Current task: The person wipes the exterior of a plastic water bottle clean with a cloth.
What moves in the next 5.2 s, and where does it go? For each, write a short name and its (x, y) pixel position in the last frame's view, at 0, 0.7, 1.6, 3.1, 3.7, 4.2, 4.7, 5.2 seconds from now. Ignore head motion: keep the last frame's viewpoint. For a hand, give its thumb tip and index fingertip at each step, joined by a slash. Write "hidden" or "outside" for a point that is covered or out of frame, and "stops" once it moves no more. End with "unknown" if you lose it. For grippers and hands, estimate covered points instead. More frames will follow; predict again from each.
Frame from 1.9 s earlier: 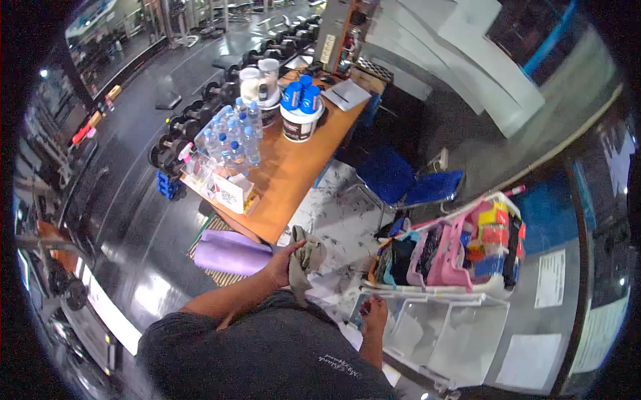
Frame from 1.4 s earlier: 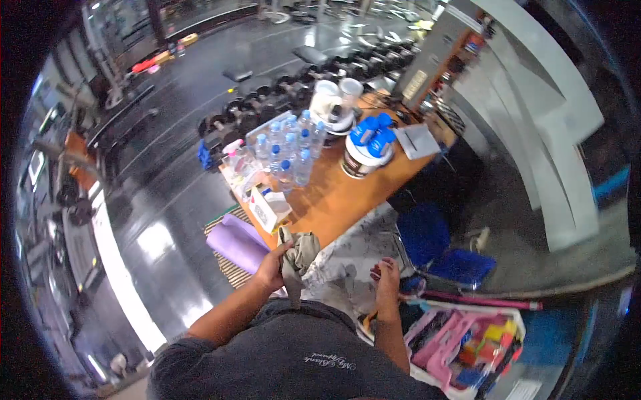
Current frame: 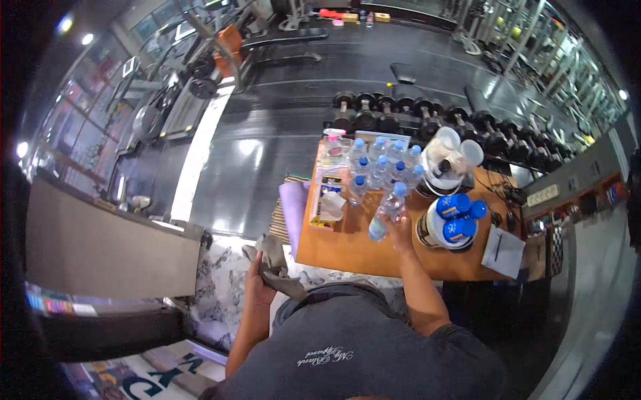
gray-beige cloth: (272, 264) (306, 228) (301, 214) (314, 207) (329, 252) (326, 271) (325, 283) (328, 296)
water bottle with light blue cap: (388, 211) (333, 266) (323, 263) (321, 256) (343, 238) (354, 231) (363, 229) (370, 239)
left hand: (257, 254)/(268, 248) (289, 239)/(339, 228) (306, 211)/(308, 195) (302, 220)/(299, 202) (322, 263)/(329, 244) (322, 289)/(333, 270) (322, 302)/(333, 284) (321, 309)/(335, 294)
right hand: (382, 214)/(389, 203) (331, 272)/(324, 252) (328, 263)/(332, 229) (324, 249)/(341, 211) (359, 235)/(358, 209) (362, 231)/(375, 203) (371, 230)/(383, 206) (388, 235)/(387, 214)

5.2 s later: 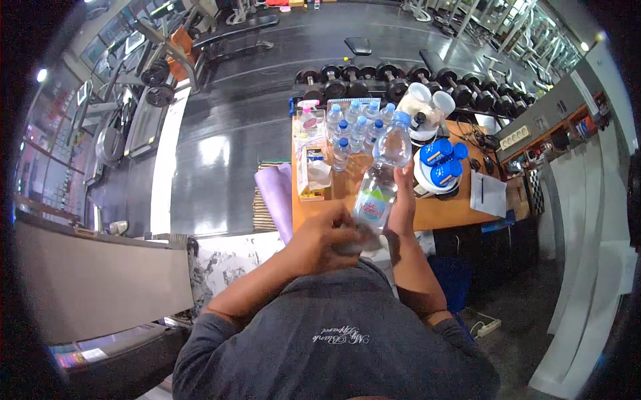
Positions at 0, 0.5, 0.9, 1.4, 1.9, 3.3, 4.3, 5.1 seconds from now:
gray-beige cloth: (359, 239) (325, 211) (346, 129) (354, 146) (354, 188) (336, 232) (361, 167) (347, 210)
water bottle with light blue cap: (383, 176) (374, 184) (353, 200) (357, 198) (364, 186) (378, 178) (363, 192) (377, 177)
left hand: (353, 256)/(365, 234) (328, 219)/(328, 197) (350, 138)/(351, 114) (353, 156)/(356, 131) (354, 198)/(359, 172) (334, 241)/(339, 222) (354, 183)/(357, 160) (347, 229)/(357, 206)
right hand: (401, 167)/(392, 152) (398, 167)/(370, 160) (379, 188)/(371, 158) (382, 187)/(372, 160) (393, 177)/(390, 146) (376, 189)/(384, 158) (397, 196)/(378, 165) (396, 184)/(402, 155)

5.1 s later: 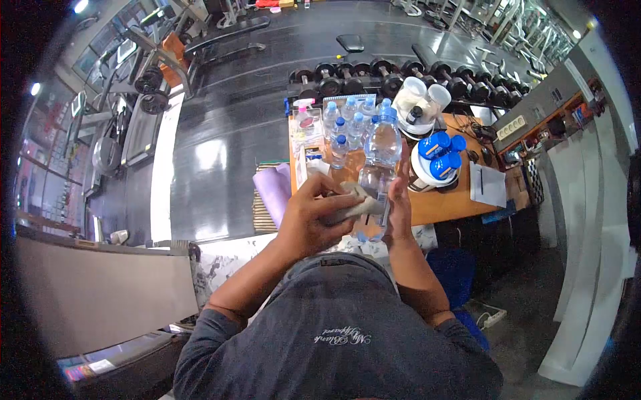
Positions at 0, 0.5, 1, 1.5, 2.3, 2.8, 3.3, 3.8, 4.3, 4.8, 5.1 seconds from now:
gray-beige cloth: (351, 206) (343, 229) (352, 138) (362, 159) (344, 226) (335, 147) (347, 162) (350, 194) (358, 218) (351, 243) (329, 197)
water bottle with light blue cap: (379, 172) (383, 175) (354, 193) (363, 187) (383, 166) (362, 186) (368, 189) (369, 187) (381, 174) (389, 171) (382, 173)
left hand: (351, 225)/(360, 201) (345, 237)/(347, 217) (355, 147)/(360, 123) (356, 180)/(363, 150) (339, 239)/(347, 215) (338, 147)/(337, 124) (357, 172)/(357, 144) (352, 200)/(358, 175) (353, 236)/(366, 212) (345, 255)/(356, 235) (331, 204)/(333, 181)
right hand: (398, 177)/(402, 148) (384, 190)/(380, 164) (359, 218)/(373, 157) (368, 207)/(387, 152) (376, 185)/(381, 154) (370, 205)/(379, 156) (402, 216)/(390, 153) (409, 201)/(384, 158) (411, 184)/(368, 169) (383, 184)/(388, 155) (387, 187)/(380, 162)

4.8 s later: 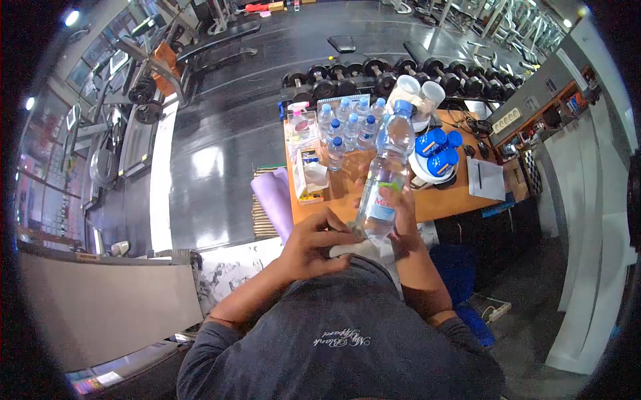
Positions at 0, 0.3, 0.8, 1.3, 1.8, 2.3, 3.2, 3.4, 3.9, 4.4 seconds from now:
gray-beige cloth: (353, 246) (328, 202) (363, 158) (363, 188) (362, 233) (330, 213) (358, 150) (366, 197) (376, 218) (331, 229)
water bottle with light blue cap: (387, 172) (380, 174) (373, 191) (376, 183) (379, 172) (380, 178) (362, 195) (379, 179) (396, 164) (401, 180)
left hand: (347, 258)/(357, 238) (330, 208)/(331, 185) (361, 177)/(364, 152) (369, 206)/(372, 181) (371, 257)/(378, 228) (334, 219)/(335, 199) (360, 164)/(360, 138) (368, 215)/(370, 194) (376, 233)/(381, 212) (334, 232)/(333, 219)
right hand: (381, 185)/(385, 155) (385, 188)/(377, 163) (409, 203)/(386, 168) (419, 193)/(392, 156) (411, 182)/(383, 162) (393, 191)/(372, 173) (404, 202)/(373, 171) (418, 190)/(396, 159) (423, 172)/(408, 152) (393, 194)/(396, 174)

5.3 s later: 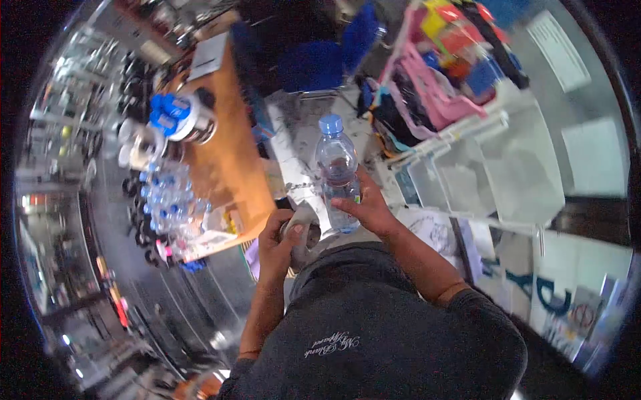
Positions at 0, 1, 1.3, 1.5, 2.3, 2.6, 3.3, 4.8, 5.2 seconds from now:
gray-beige cloth: (301, 234) (379, 204) (385, 198) (391, 198) (395, 210) (391, 210) (355, 237) (229, 268) (229, 252)
water bottle with light blue cap: (339, 177) (409, 203) (425, 197) (433, 189) (455, 179) (456, 180) hidden hidden hidden
left hand: (299, 228)/(296, 219) (378, 201)/(376, 199) (384, 194)/(383, 192) (391, 194)/(390, 192) (395, 208)/(395, 205) (391, 207)/(390, 205) (350, 228)/(349, 228) (217, 280)/(219, 265) (219, 275)/(219, 260)
right hand: (329, 204)/(334, 166) (393, 201)/(407, 196) (416, 193)/(429, 191) (424, 185)/(436, 185) (449, 172)/(461, 180) (443, 174)/(457, 176) (381, 227)/(390, 217) (205, 179)/(197, 168) (185, 206)/(173, 195)

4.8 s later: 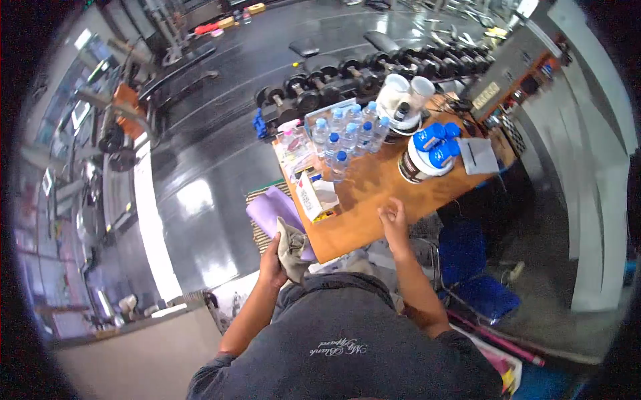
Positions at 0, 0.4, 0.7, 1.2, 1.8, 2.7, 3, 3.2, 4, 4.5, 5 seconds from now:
gray-beige cloth: (292, 248) (314, 258) (315, 280) (300, 268) (268, 199) (335, 260) (360, 232) (353, 235) (383, 241) (379, 274) (380, 295)
water bottle with dark blue cap: (340, 166) (340, 166) (338, 167) (365, 169) (341, 233) (350, 274) (356, 258) (361, 260) (381, 229) (383, 223) (391, 215)
left hand: (277, 234)/(293, 232) (289, 249)/(302, 240) (288, 275)/(298, 265) (276, 263)/(284, 255) (241, 197)/(264, 185) (332, 262)/(351, 244) (356, 241)/(362, 216) (362, 239)/(370, 213) (367, 265)/(393, 261) (363, 277)/(384, 274) (357, 296)/(383, 291)
right hand: (379, 210)/(389, 198) (347, 174)/(357, 156) (334, 172)/(346, 154) (363, 168)/(369, 157) (324, 243)/(333, 219) (329, 278)/(336, 244) (339, 263)/(347, 229) (359, 271)/(350, 233) (420, 222)/(405, 193) (417, 221)/(399, 192) (422, 210)/(403, 188)

